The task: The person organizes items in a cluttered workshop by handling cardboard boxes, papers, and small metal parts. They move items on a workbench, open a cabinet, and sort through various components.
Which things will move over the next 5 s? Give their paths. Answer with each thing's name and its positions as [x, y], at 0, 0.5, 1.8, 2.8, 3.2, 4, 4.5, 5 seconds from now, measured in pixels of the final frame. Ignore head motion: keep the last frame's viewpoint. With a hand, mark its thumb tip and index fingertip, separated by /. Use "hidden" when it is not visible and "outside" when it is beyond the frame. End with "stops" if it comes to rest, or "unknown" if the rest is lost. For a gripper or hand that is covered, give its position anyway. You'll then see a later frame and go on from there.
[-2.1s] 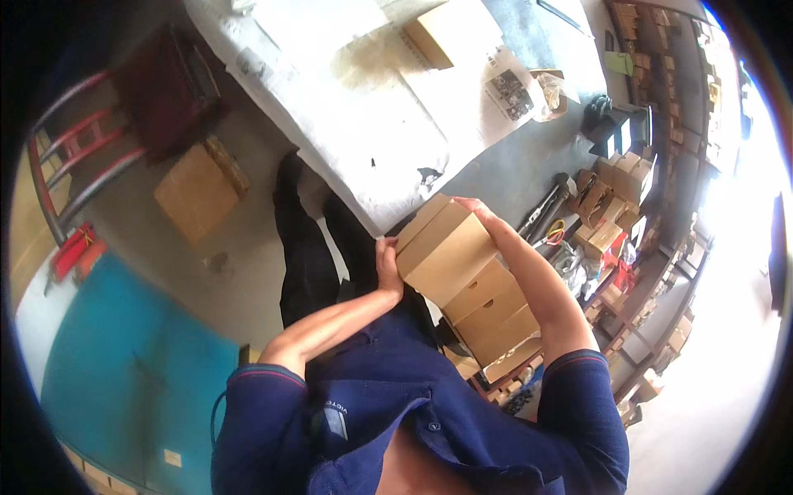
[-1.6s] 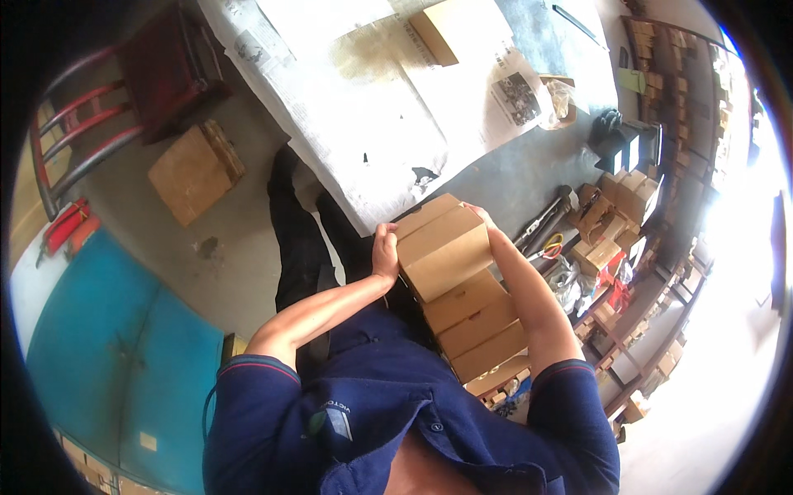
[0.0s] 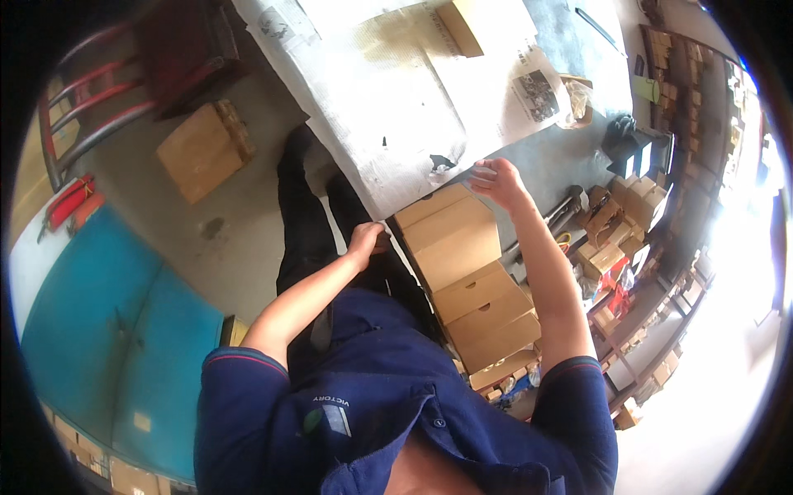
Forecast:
brown cardboard box: [486, 25] [486, 25] [486, 25] outside outside [506, 0] [532, 16] [499, 259]
stained newspaper sheet: [403, 80] [392, 75] [390, 4] [403, 8] stops
left hand: [380, 227]/[385, 228] [364, 204]/[369, 204] [444, 9]/[433, 0] [444, 35]/[432, 26] [425, 44]/[424, 29] [438, 7]/[443, 32] [454, 1]/[439, 13] [477, 183]/[447, 160]
right hand: [492, 164]/[477, 167] [470, 154]/[464, 153] [450, 81]/[439, 78] [503, 32]/[497, 30] [517, 45]/[518, 32] [501, 48]/[498, 64] [487, 73]/[465, 74] [406, 250]/[411, 227]

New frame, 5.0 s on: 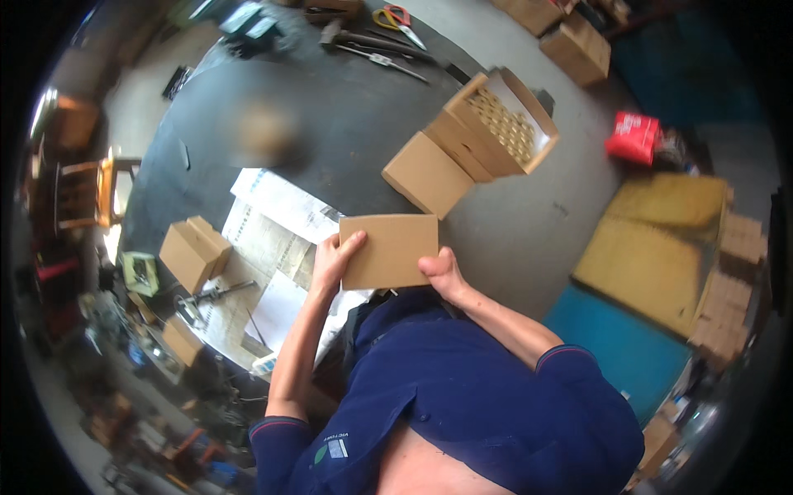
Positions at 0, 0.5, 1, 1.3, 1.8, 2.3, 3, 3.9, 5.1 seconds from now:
brown cardboard box: [389, 251] [394, 214] [420, 196] [432, 188] [435, 180] [438, 186] [436, 180] [434, 172] [434, 172]
left hand: [361, 234]/[360, 239] [374, 185]/[365, 190] [401, 165]/[386, 170] [426, 162]/[405, 167] [442, 156]/[406, 158] [444, 144]/[424, 144] [429, 151]/[411, 155] [289, 263]/[302, 262] [203, 270]/[213, 264]
right hand: [421, 265]/[411, 253] [415, 245]/[414, 237] [439, 226]/[431, 226] [441, 212]/[435, 217] [441, 215]/[437, 223] [452, 204]/[447, 207] [471, 182]/[465, 176] [429, 231]/[423, 217] [201, 229]/[204, 227]

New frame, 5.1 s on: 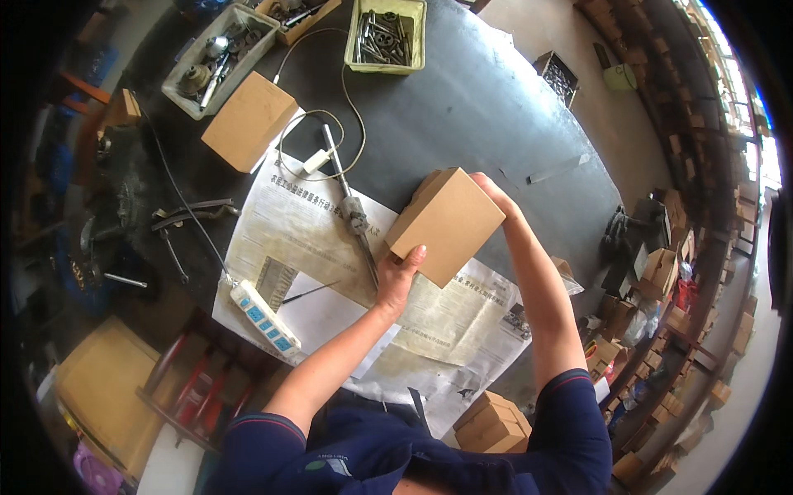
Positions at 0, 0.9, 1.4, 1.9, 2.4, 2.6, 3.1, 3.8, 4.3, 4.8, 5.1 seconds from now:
stack of two cardboard boxes: [445, 225] [422, 257] [438, 273] [465, 415] [475, 489] [495, 485] [511, 470] stops
left hand: [423, 249]/[417, 241] [372, 261]/[387, 251] [380, 263]/[392, 248] [422, 385]/[425, 364] [489, 471]/[480, 448] [517, 474]/[507, 452] [531, 468]/[522, 450] [530, 457]/[531, 436] [283, 347]/[279, 331] [296, 310]/[276, 305] [286, 309]/[266, 309]
right hand: [454, 196]/[453, 195] [472, 228]/[458, 217] [486, 262]/[468, 242] [485, 420]/[472, 387] [464, 482]/[464, 457] [476, 474]/[478, 456] [473, 456]/[477, 446] [448, 466]/[452, 461] [403, 400]/[395, 394] [382, 327]/[380, 320] [374, 343]/[369, 334]

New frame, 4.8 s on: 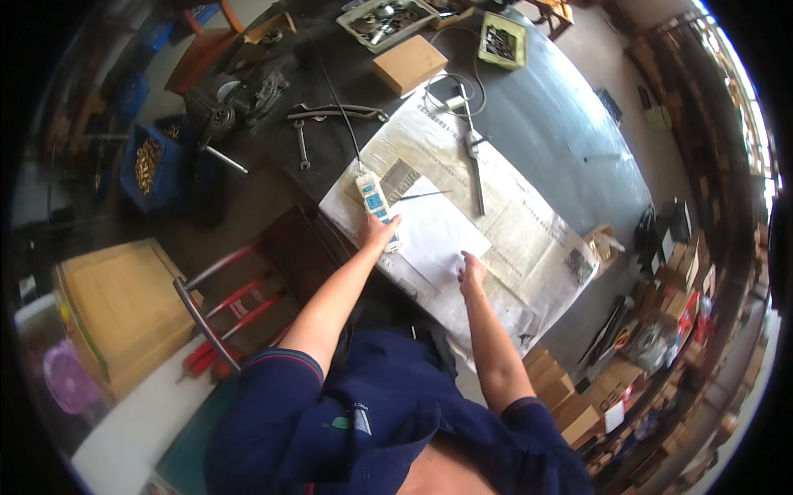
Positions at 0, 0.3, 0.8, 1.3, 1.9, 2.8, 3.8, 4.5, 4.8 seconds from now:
white and blue power strip: [377, 208] [373, 202] [318, 73] [319, 46] stops
white paper sheet: [436, 229] [435, 234] [461, 255] [505, 219] [525, 59] [505, 60] stops
white charger with cable: [455, 103] [455, 103] [455, 103] [455, 103] [455, 103] [440, 24] outside [370, 23] [390, 28]
left hand: [399, 219]/[375, 218] [390, 214]/[368, 214] [331, 74]/[316, 80] [333, 47]/[314, 54] [369, 122]/[373, 119] [448, 33]/[448, 31] outside [391, 33]/[387, 30] [394, 38]/[391, 32]
right hand: [465, 255]/[462, 252] [459, 265]/[453, 260] [492, 288]/[491, 276] [583, 296]/[566, 291] [563, 87]/[554, 84] [496, 191]/[486, 188] outside [420, 12]/[418, 16] [424, 15]/[425, 10]

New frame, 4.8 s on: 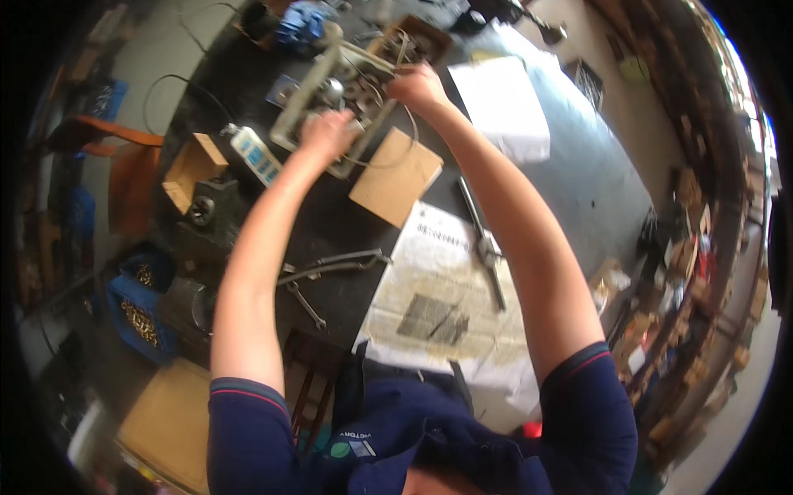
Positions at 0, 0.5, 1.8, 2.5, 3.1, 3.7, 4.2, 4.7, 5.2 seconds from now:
stained newspaper sheet: [458, 309] [458, 309] [458, 309] [458, 309] [458, 309] [458, 309] [458, 309] [484, 307] [489, 305]
long metal tap wrench: [488, 249] [488, 249] [459, 166] [459, 110] stops
long curved metal shears: [335, 264] [331, 267] [318, 226] [309, 219] [302, 235] stops
worn brown cardboard box: [396, 177] [396, 177] [396, 177] [396, 177] [395, 177] [386, 155] stops
left hand: [358, 132]/[349, 118] [380, 268]/[379, 258] [322, 237]/[313, 224] [311, 231]/[301, 215] [379, 207]/[381, 219] [367, 182]/[374, 193] [365, 284]/[363, 279] [357, 325]/[348, 316] [359, 333]/[353, 326]
right hand: [393, 92]/[389, 77] [478, 312]/[480, 297] [452, 202]/[455, 193] [448, 140]/[447, 124] [414, 214]/[412, 202] [401, 204]/[395, 184] [483, 332]/[478, 322] [504, 389]/[500, 380] [518, 387]/[518, 382]

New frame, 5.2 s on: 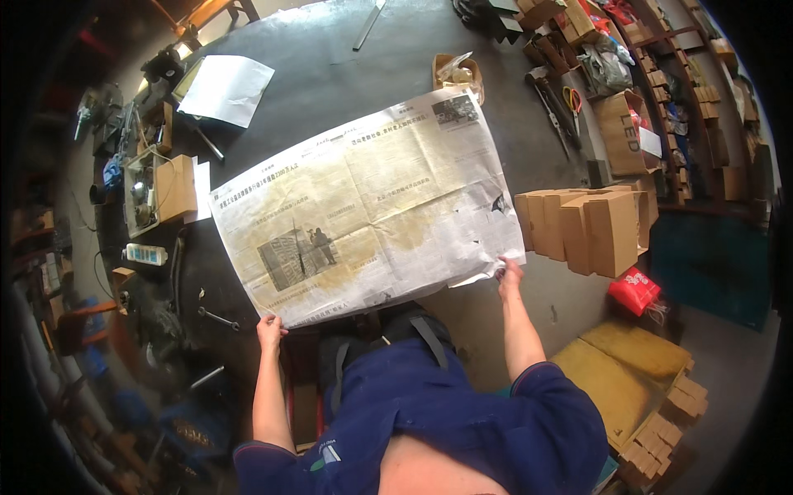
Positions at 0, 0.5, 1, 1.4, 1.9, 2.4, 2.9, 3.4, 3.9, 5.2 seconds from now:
stained newspaper sheet: [369, 208] [365, 228] [323, 209] [361, 181] [397, 215] [375, 220] [404, 224] [406, 209] [392, 205] [426, 363]
left hand: [278, 316]/[276, 315] [306, 324]/[305, 322] [310, 299]/[304, 292] [277, 266]/[273, 261] [304, 235]/[302, 230] [157, 269]/[157, 269] [274, 304]/[274, 309] [292, 311]/[300, 307] [338, 295]/[347, 286] [279, 488]/[249, 465]
right hand: [505, 261]/[502, 255] [452, 302]/[442, 273] [335, 422]/[297, 407] [582, 277]/[567, 228] [595, 301]/[592, 267] [586, 235]/[578, 216] [600, 283]/[604, 256] [590, 270]/[584, 255] [589, 264]/[583, 247] [561, 341]/[551, 319]

